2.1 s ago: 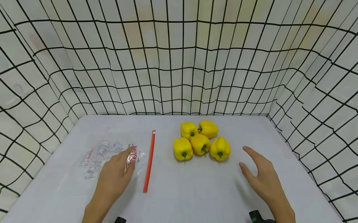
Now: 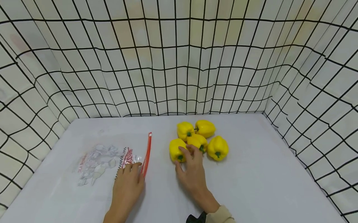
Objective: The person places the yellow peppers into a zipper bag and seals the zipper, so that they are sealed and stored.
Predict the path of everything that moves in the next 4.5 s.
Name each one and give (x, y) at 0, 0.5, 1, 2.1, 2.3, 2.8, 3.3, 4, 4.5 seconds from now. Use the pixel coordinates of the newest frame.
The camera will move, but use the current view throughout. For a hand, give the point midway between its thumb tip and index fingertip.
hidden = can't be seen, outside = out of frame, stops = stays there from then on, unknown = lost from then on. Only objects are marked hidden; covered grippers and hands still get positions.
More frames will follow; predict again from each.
clear zipper bag with red seal: (102, 164) (101, 165) (102, 165) (111, 164) (112, 163) (112, 166) (112, 171) (112, 173) (117, 164)
yellow bell pepper: (178, 151) (178, 151) (176, 152) (168, 156) (165, 160) (161, 165) (160, 166) (158, 162) (155, 164)
left hand: (135, 168) (136, 170) (137, 171) (141, 170) (140, 169) (140, 168) (143, 172) (149, 173) (147, 172)
right hand: (171, 155) (171, 156) (170, 156) (167, 155) (164, 157) (158, 161) (159, 163) (157, 161) (158, 166)

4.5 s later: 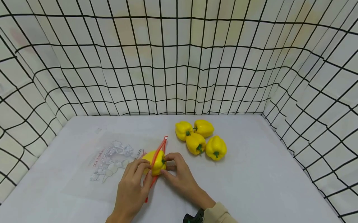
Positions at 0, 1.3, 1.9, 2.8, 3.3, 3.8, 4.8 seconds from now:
yellow bell pepper: (153, 162) (145, 162) stops
right hand: (156, 165) (149, 171) (150, 169) (178, 160) (200, 148) (212, 143) (205, 146)

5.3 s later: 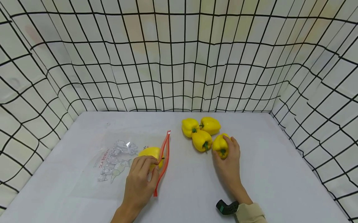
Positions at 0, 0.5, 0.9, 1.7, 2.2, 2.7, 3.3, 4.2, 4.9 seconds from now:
yellow bell pepper: (222, 146) (224, 146) (226, 146) (228, 145) (227, 143) (224, 141) (213, 143) (200, 149) (190, 155)
right hand: (211, 144) (216, 144) (218, 144) (220, 144) (219, 142) (215, 142) (205, 146) (193, 153) (185, 156)

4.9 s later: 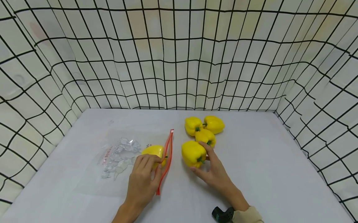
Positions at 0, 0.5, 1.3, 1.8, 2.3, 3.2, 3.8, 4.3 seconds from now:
clear zipper bag with red seal: (124, 159) (123, 159) (124, 158) (123, 158) (123, 158) (121, 162) (118, 172) (118, 175)
yellow bell pepper: (194, 154) (184, 153) (178, 155) (177, 158) (172, 162) (167, 162) stops
right hand: (188, 155) (177, 152) (173, 154) (171, 155) (166, 160) stops

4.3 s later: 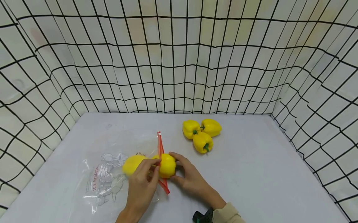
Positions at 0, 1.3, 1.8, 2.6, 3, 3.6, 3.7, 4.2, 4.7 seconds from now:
yellow bell pepper: (164, 165) (156, 169) (148, 169) stops
right hand: (163, 164) (159, 168) (158, 172) (169, 164) (181, 157) (206, 145) (208, 144) (214, 141) (213, 143)

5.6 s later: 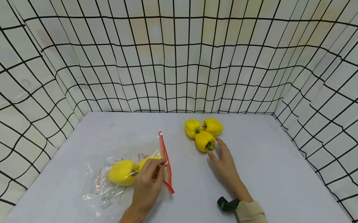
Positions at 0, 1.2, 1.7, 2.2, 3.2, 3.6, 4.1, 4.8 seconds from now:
yellow bell pepper: (205, 142) (204, 141) (204, 141) (204, 142) (206, 138) (202, 139) (189, 146) (179, 156)
right hand: (205, 144) (198, 141) (196, 143) (196, 143) (199, 140) (196, 141) (184, 149) (172, 158)

